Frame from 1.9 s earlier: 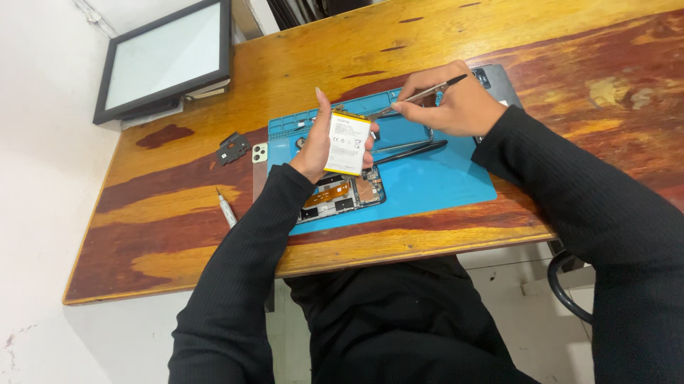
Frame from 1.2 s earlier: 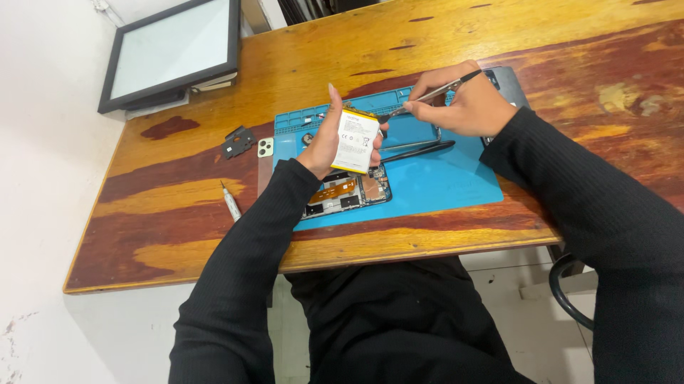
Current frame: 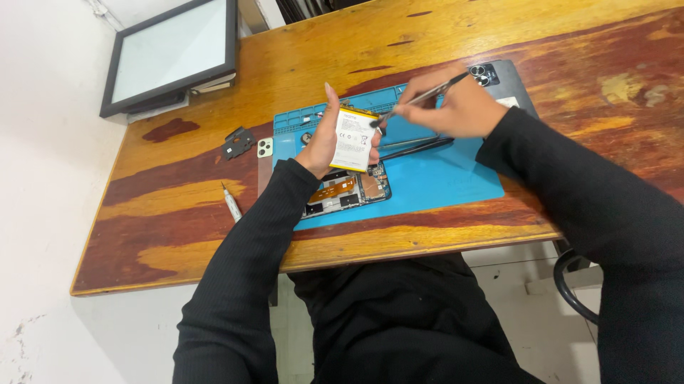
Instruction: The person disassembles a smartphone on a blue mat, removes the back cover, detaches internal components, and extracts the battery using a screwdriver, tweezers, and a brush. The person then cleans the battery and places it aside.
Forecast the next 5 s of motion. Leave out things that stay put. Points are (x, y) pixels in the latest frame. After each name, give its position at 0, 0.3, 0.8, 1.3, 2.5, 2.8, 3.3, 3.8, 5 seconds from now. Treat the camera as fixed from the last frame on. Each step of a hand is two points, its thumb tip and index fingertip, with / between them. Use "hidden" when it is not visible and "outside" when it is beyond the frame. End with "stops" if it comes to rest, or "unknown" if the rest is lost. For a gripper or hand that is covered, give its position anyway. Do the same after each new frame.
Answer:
slim metal pry tool: (421, 98) (420, 99) (423, 95) (418, 95) (402, 119) (397, 128) (395, 132) (396, 128) (407, 112)
right hand: (400, 116)/(400, 115) (403, 113)/(403, 110) (403, 115)/(401, 113) (399, 113)/(397, 111) (387, 133)/(379, 126) (383, 144)/(375, 137) (381, 146)/(376, 141) (377, 145)/(374, 139) (386, 129)/(382, 126)

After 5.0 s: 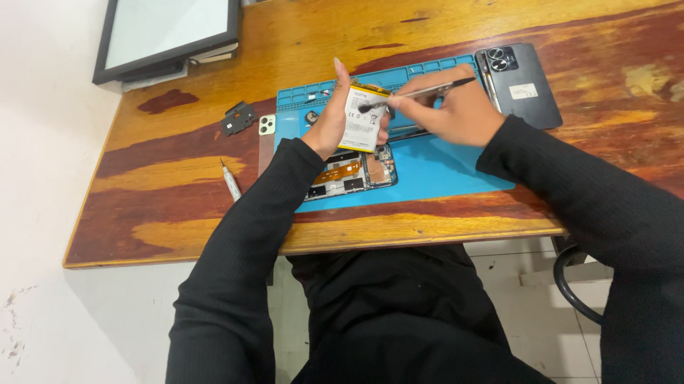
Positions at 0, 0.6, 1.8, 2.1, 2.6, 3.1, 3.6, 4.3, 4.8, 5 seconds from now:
white phone battery with yellow edges: (363, 118) (365, 119) (369, 120) (370, 118) (371, 118) (355, 96) (321, 80) (334, 158) (326, 148) (326, 147)
slim metal pry tool: (418, 94) (415, 101) (410, 108) (426, 111) (443, 75) (467, 50) (415, 127) hidden hidden hidden
black-handled brush: (411, 135) (411, 135) (411, 135) (411, 135) (411, 135) (411, 135) (408, 135) (416, 138) (412, 152) (412, 141)
left hand: (334, 68)/(389, 103) (337, 72)/(393, 102) (326, 80)/(399, 99) (329, 80)/(403, 98) (336, 73)/(401, 106) (309, 57)/(382, 68) (279, 37)/(342, 52) (366, 169)/(366, 165) (362, 160)/(360, 157) (362, 157)/(361, 155)
right hand: (394, 111)/(390, 108) (393, 106)/(390, 108) (400, 114)/(391, 101) (402, 119)/(391, 108) (421, 76)/(414, 89) (453, 35)/(436, 66) (414, 143)/(419, 124) (422, 138)/(438, 145) (420, 154)/(423, 150) (419, 151)/(434, 147)

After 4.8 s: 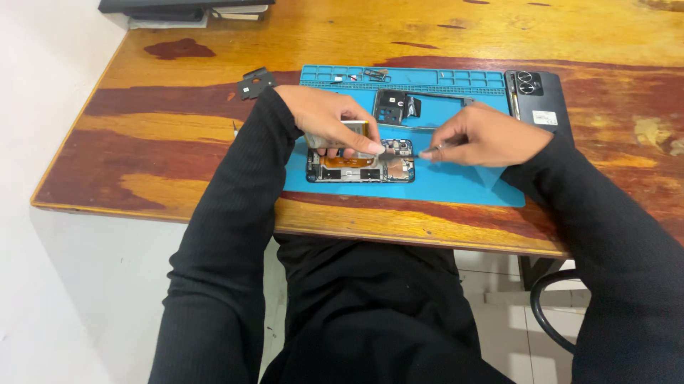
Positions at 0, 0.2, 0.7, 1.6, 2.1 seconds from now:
right hand: (431, 159)/(433, 156) (430, 156)/(444, 155) (431, 165)/(446, 171) (432, 165)/(445, 167) (427, 165)/(438, 166)

